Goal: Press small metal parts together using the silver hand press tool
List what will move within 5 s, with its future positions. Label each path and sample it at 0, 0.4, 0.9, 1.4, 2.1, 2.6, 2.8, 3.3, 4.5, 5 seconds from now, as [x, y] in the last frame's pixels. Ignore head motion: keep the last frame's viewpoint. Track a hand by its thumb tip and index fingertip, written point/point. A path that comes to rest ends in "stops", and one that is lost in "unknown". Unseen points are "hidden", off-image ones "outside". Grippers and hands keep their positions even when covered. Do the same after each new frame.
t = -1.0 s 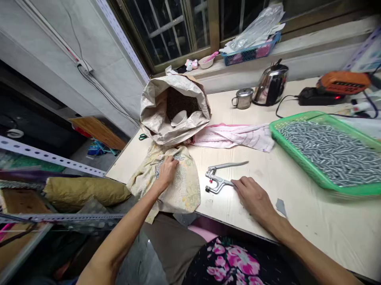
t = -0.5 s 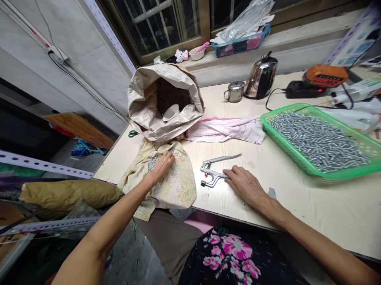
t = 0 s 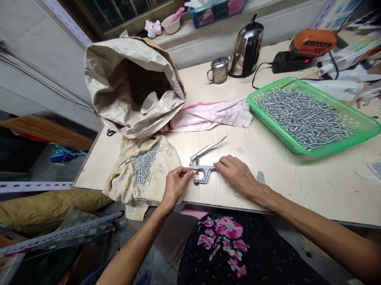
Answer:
silver hand press tool: [205, 169] [207, 169] [207, 169] [208, 171] [208, 171] [207, 171] [208, 169] [216, 166] [209, 169] [209, 168]
small metal pin: [193, 169] [197, 174] [197, 177] [199, 179] [199, 179] [199, 180] [199, 178] hidden hidden hidden
left hand: [195, 172]/[194, 173] [197, 175]/[195, 177] [199, 176]/[196, 183] [200, 179]/[197, 184] [200, 179]/[196, 184] [200, 178]/[196, 185] [199, 175]/[197, 179] [216, 170]/[215, 162] [197, 178]/[194, 182] [232, 140]/[227, 141]
right hand: [219, 167]/[218, 170] [220, 168]/[219, 170] [222, 166]/[221, 172] [222, 167]/[220, 172] [218, 170]/[218, 168] [218, 173]/[213, 153] [219, 171]/[218, 159] [224, 165]/[222, 164] [216, 168]/[217, 171] [217, 168]/[216, 169]

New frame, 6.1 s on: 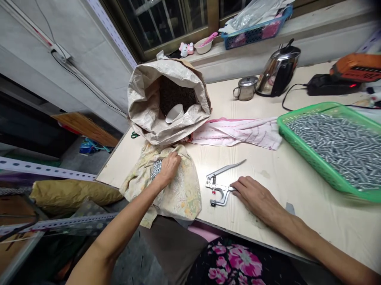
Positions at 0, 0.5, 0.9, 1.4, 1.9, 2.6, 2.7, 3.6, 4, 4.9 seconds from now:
silver hand press tool: [224, 188] [226, 190] [228, 191] [227, 190] [227, 191] [226, 189] [226, 188] [239, 182] [237, 179] [229, 180]
small metal pin: hidden [206, 188] [216, 194] [215, 197] [215, 197] [214, 198] [215, 197] hidden hidden hidden
left hand: [179, 160]/[180, 163] [208, 189]/[206, 190] [216, 194]/[215, 196] [216, 195]/[212, 201] [215, 196]/[212, 201] [215, 196]/[211, 203] [216, 196]/[212, 203] [239, 188]/[238, 176] [237, 185]/[235, 173] [205, 189]/[201, 193]
right hand: [235, 190]/[232, 191] [238, 190]/[238, 195] [242, 190]/[241, 197] [242, 189]/[240, 195] [239, 191]/[239, 194] [239, 194]/[227, 166] [239, 195]/[230, 168] [245, 186]/[245, 181] [245, 187]/[240, 172] [243, 180]/[241, 183]

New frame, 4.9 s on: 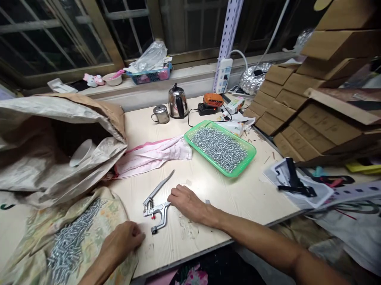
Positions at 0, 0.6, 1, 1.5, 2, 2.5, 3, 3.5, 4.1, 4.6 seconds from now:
silver hand press tool: [162, 207] [166, 205] [164, 208] [164, 207] [164, 210] [165, 210] [166, 211] [166, 206] [174, 199] [166, 209]
small metal pin: hidden hidden hidden [128, 216] [155, 221] [155, 223] [155, 224] hidden hidden hidden
left hand: [140, 234]/[136, 242] [116, 176]/[119, 175] [102, 211]/[104, 210] [125, 217]/[127, 217] [154, 220]/[154, 223] [157, 221]/[153, 231] [156, 221]/[153, 230] [166, 214]/[161, 204] [176, 202]/[173, 203] [148, 213]/[142, 225]
right hand: [174, 201]/[173, 205] [177, 202]/[174, 205] [178, 202]/[172, 205] [173, 204]/[172, 207] [175, 204]/[175, 209] [175, 205]/[175, 209] [177, 212]/[167, 185] [176, 206]/[174, 198] [176, 197]/[179, 200] [176, 208]/[171, 198]

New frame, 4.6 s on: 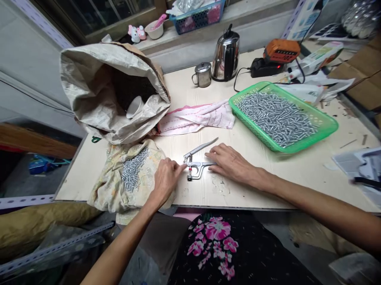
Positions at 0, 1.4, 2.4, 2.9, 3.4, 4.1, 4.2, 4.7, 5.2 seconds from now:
small metal pin: hidden hidden [161, 164] [188, 176] [190, 179] [191, 179] [190, 180] [191, 180] [187, 179]
left hand: [185, 164]/[179, 172] [143, 154]/[145, 157] [160, 165]/[162, 166] [189, 175]/[188, 178] [193, 179]/[186, 182] [196, 179]/[189, 184] [195, 179]/[190, 184] [195, 178]/[189, 183] [187, 178]/[187, 183]
right hand: [210, 167]/[206, 157] [211, 166]/[205, 169] [210, 164]/[206, 170] [210, 164]/[208, 170] [210, 163]/[208, 170] [210, 167]/[207, 172] [211, 167]/[207, 172] [204, 174]/[198, 173] [209, 170]/[204, 173]

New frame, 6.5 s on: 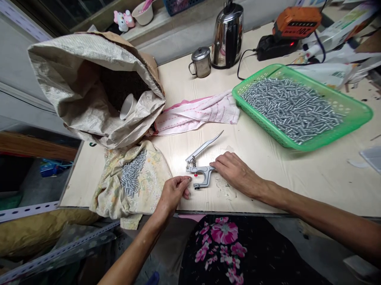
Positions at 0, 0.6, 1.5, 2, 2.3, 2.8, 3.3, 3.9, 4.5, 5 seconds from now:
silver hand press tool: [206, 169] [203, 171] [204, 173] [204, 173] [204, 172] [204, 170] [209, 161] [198, 166] [199, 165] [202, 165]
small metal pin: [191, 179] [193, 181] [195, 183] [196, 185] [196, 183] [196, 183] hidden hidden hidden hidden
left hand: [195, 178]/[192, 180] [196, 180]/[193, 182] [199, 182]/[194, 189] [202, 183]/[194, 190] [203, 182]/[192, 187] [195, 173]/[191, 173] [211, 164]/[207, 158] [184, 159]/[181, 160] [187, 170]/[179, 179] [148, 139]/[152, 138]
right hand: [218, 168]/[211, 168] [216, 170]/[209, 171] [215, 171]/[208, 170] [217, 178]/[202, 152] [218, 174]/[204, 149] [215, 170]/[210, 155] [212, 162]/[214, 159] [214, 172]/[207, 158] [211, 160]/[210, 164] [211, 162]/[208, 164]

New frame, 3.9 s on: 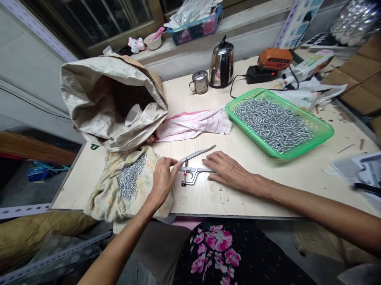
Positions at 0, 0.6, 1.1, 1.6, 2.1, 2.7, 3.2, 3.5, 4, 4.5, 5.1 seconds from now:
small metal pin: hidden hidden hidden hidden hidden hidden [180, 179] [188, 179] stops
left hand: [183, 163]/[180, 164] [184, 173]/[177, 181] [153, 142]/[155, 142] [143, 169]/[145, 170] [138, 169]/[141, 169] [161, 184]/[164, 183] [181, 179]/[180, 182] [191, 178]/[187, 182] stops
right hand: [209, 176]/[203, 163] [207, 165]/[206, 169] [207, 168]/[204, 170] [203, 171]/[202, 170] [204, 170]/[203, 171] [204, 169]/[204, 169] [206, 167]/[206, 171] [208, 167]/[206, 170] [210, 166]/[206, 170] [209, 166]/[206, 171] [205, 173]/[201, 165]

